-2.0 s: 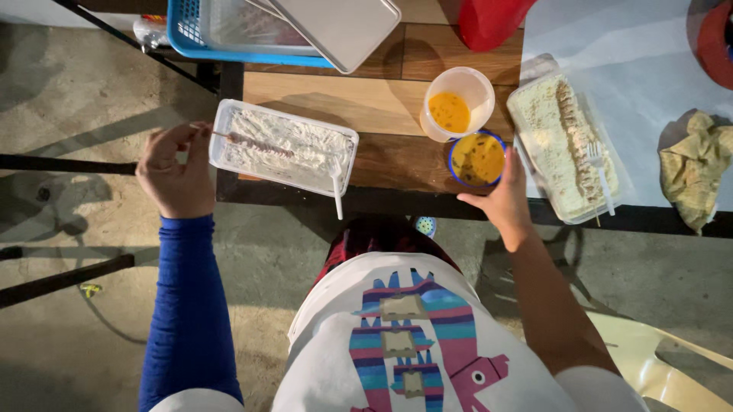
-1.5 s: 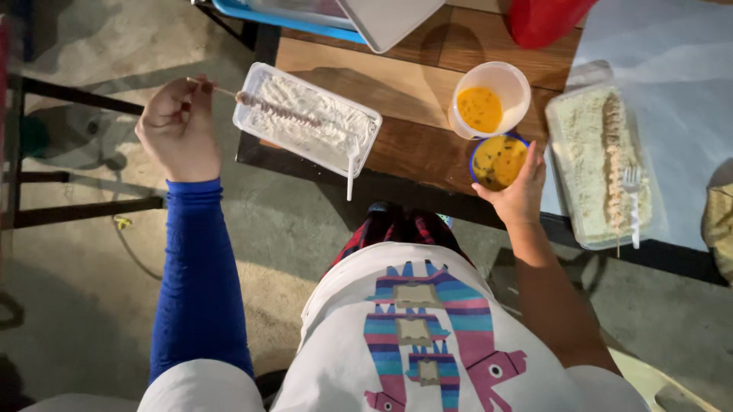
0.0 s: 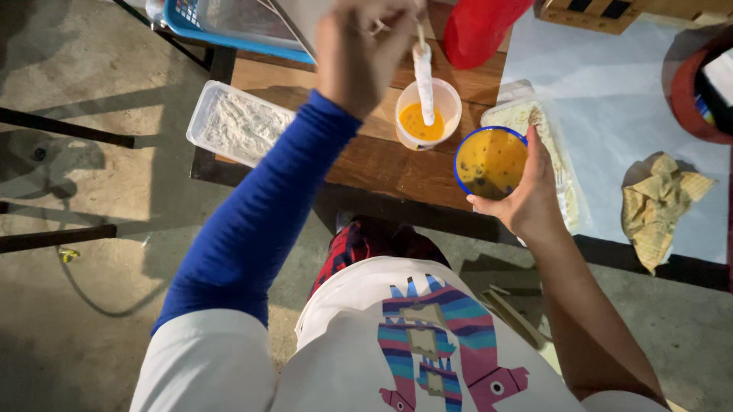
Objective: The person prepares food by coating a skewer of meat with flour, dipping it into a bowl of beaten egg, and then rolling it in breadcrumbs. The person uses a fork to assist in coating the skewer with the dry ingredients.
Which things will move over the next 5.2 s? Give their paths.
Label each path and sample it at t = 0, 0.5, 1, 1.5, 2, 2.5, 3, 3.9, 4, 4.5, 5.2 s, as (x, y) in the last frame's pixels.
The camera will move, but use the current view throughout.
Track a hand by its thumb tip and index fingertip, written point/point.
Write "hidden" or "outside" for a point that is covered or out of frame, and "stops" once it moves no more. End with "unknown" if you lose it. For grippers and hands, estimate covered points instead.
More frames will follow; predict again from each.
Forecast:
flour-coated meat skewer: (425, 84) (427, 118) (417, 129) (414, 131) stops
blue plastic cup: (493, 164) (486, 138) (483, 124) (478, 121) (473, 119) (472, 115) (473, 113) (469, 105) (469, 105) (467, 106) (462, 108)
left hand: (414, 17)/(417, 7) (447, 80)/(446, 71) (443, 90)/(445, 80) (444, 90)/(442, 82) (442, 90)/(441, 84) (441, 94)/(440, 87) (440, 96)/(441, 90) (439, 104)/(443, 97) (439, 104)/(443, 97) (442, 100)/(442, 93) (440, 95)/(433, 86)
right hand: (473, 202)/(536, 129) (459, 183)/(534, 98) (466, 176)/(531, 74) (462, 173)/(519, 68) (459, 172)/(512, 65) (460, 170)/(508, 61) (463, 168)/(510, 57) (472, 168)/(490, 49) (471, 169)/(489, 49) (471, 163)/(485, 52) (465, 162)/(477, 56)

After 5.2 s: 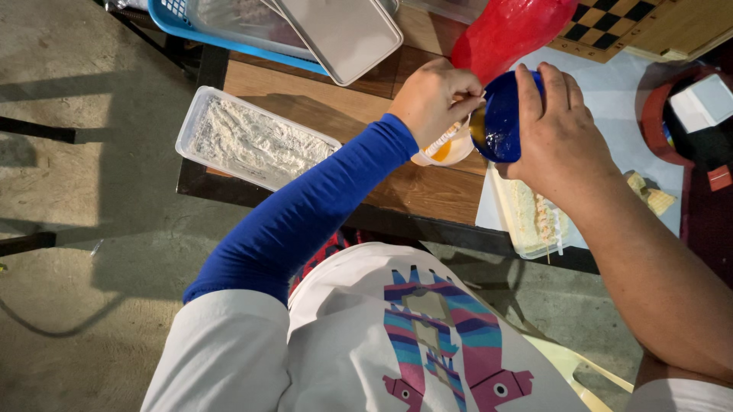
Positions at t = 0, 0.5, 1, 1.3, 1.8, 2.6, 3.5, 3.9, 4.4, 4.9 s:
flour-coated meat skewer: (446, 137) (445, 135) (444, 136) (446, 133) (445, 135) (447, 136) (462, 137) (493, 130) (518, 120) (532, 110)
blue plastic cup: (502, 117) (498, 114) (479, 111) (475, 111) (475, 124) (483, 99) (486, 197) (454, 196) (448, 194) (448, 194)
round white plastic tub: (446, 144) (446, 144) (446, 144) (446, 144) (446, 144) (446, 144) (446, 144) (446, 144) (459, 141) (465, 132)
left hand: (480, 102)/(474, 93) (476, 98)/(470, 91) (466, 102)/(466, 93) (466, 100)/(465, 92) (472, 102)/(466, 94) (477, 107)/(466, 101) (480, 105)/(475, 98) (503, 100)/(497, 94) (523, 96)/(519, 90) (538, 86)/(533, 78)
right hand: (496, 168)/(527, 69) (500, 169)/(515, 65) (499, 159)/(493, 63) (501, 156)/(490, 64) (495, 168)/(493, 76) (486, 137)/(484, 96) (453, 221)/(519, 185) (425, 223)/(481, 184) (441, 180)/(493, 125) (446, 158)/(486, 111)

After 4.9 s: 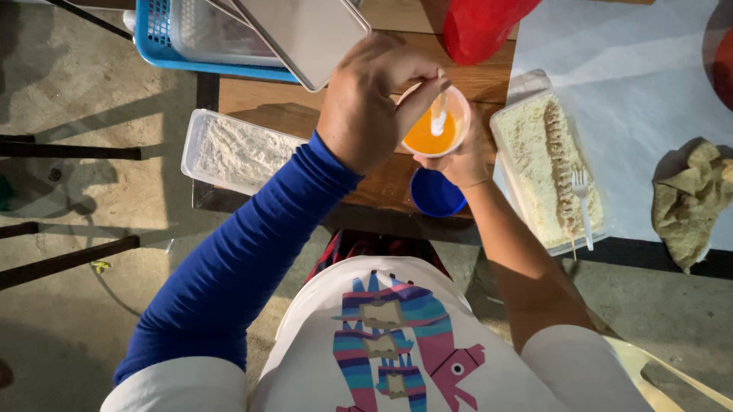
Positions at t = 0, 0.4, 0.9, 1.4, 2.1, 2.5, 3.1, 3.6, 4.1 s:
flour-coated meat skewer: (439, 113) (445, 136) (414, 172) (424, 185) (422, 189) stops
round white plastic tub: (435, 120) (461, 143) (496, 197) (491, 202) (490, 192) (487, 189) (483, 185) stops
left hand: (440, 82)/(428, 76) (439, 80)/(417, 72) (408, 119)/(395, 117) (446, 154)/(438, 150) (446, 160)/(438, 156) (446, 161)/(439, 156) (445, 158)/(437, 153) stops
right hand: (412, 157)/(452, 93) (445, 186)/(487, 121) (472, 235)/(524, 180) (458, 246)/(497, 187) (476, 242)/(535, 168) (478, 238)/(526, 163) (477, 236)/(516, 160) (479, 232)/(517, 155) (482, 232)/(516, 153)

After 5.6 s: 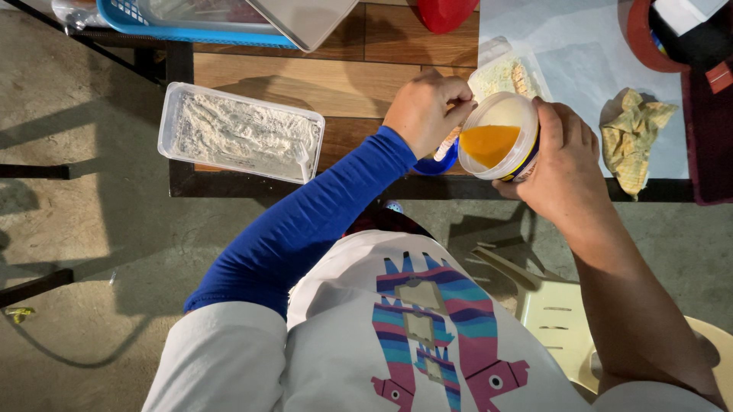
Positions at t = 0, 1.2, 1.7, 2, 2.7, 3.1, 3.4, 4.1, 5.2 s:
right hand: (497, 188)/(539, 102) (493, 189)/(533, 103) (492, 191)/(530, 108) (491, 190)/(528, 109) (489, 193)/(528, 110) (490, 192)/(527, 108) (489, 188)/(529, 106) (492, 192)/(527, 109) (488, 193)/(522, 111)

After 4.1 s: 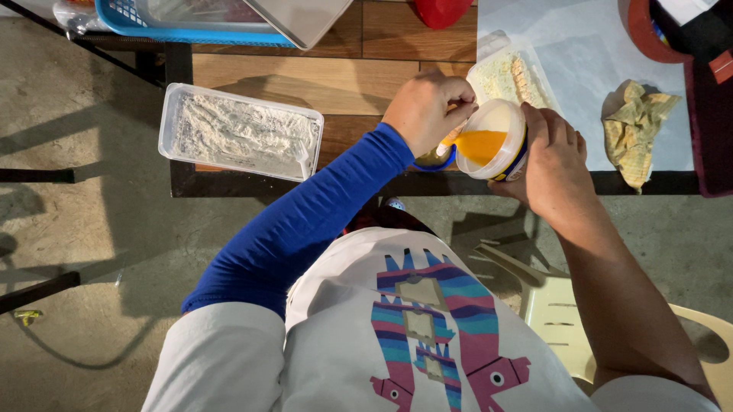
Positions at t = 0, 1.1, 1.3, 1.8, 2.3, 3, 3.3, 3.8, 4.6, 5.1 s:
round white plastic tub: (493, 140) (489, 141) (489, 141) (490, 142) (490, 142) (488, 141) (485, 145) (484, 143) (477, 153) (478, 152)
left hand: (472, 108)/(466, 103) (471, 113)/(468, 105) (469, 113)/(468, 106) (468, 112)/(468, 105) (463, 112)/(468, 106) (459, 109)/(461, 101) (460, 106)/(463, 97) (456, 103)/(461, 95) (453, 100)/(458, 91) (445, 97)/(452, 87)
right hand: (493, 189)/(528, 105) (490, 191)/(523, 107) (490, 190)/(525, 107) (491, 190)/(524, 108) (489, 191)/(523, 109) (489, 189)/(522, 108) (487, 191)/(519, 112) (484, 188)/(514, 111) (480, 195)/(506, 123) (481, 193)/(506, 121)

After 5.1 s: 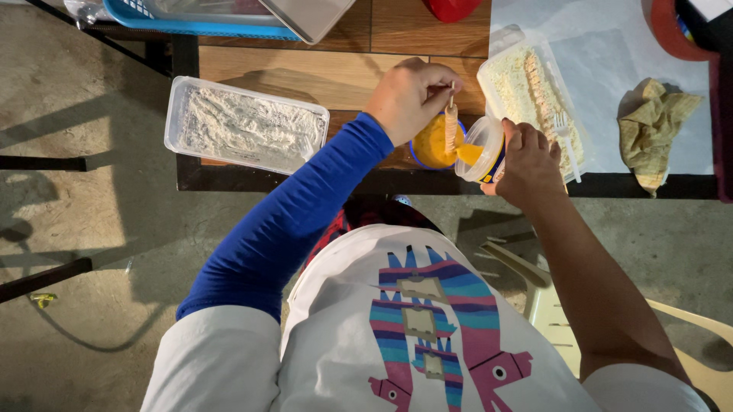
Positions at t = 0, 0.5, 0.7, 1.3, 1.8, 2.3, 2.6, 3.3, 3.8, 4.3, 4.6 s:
round white plastic tub: (481, 150) (478, 147) (477, 145) (481, 135) (490, 128) (494, 118) (495, 119) (492, 124) (490, 122) (490, 133) (493, 147)
left hand: (447, 94)/(454, 83) (441, 91)/(449, 83) (441, 91)/(450, 83) (446, 93)/(450, 81) (452, 97)/(456, 86) (462, 98)/(460, 88) stops
right hand: (483, 191)/(510, 119) (483, 191)/(504, 116) (480, 190)/(506, 109) (489, 185)/(511, 95) (500, 181)/(522, 87) (506, 179)/(529, 70) (508, 177)/(528, 72) (508, 181)/(526, 78) (507, 178)/(521, 77) (496, 181)/(524, 92) (492, 195)/(532, 115)

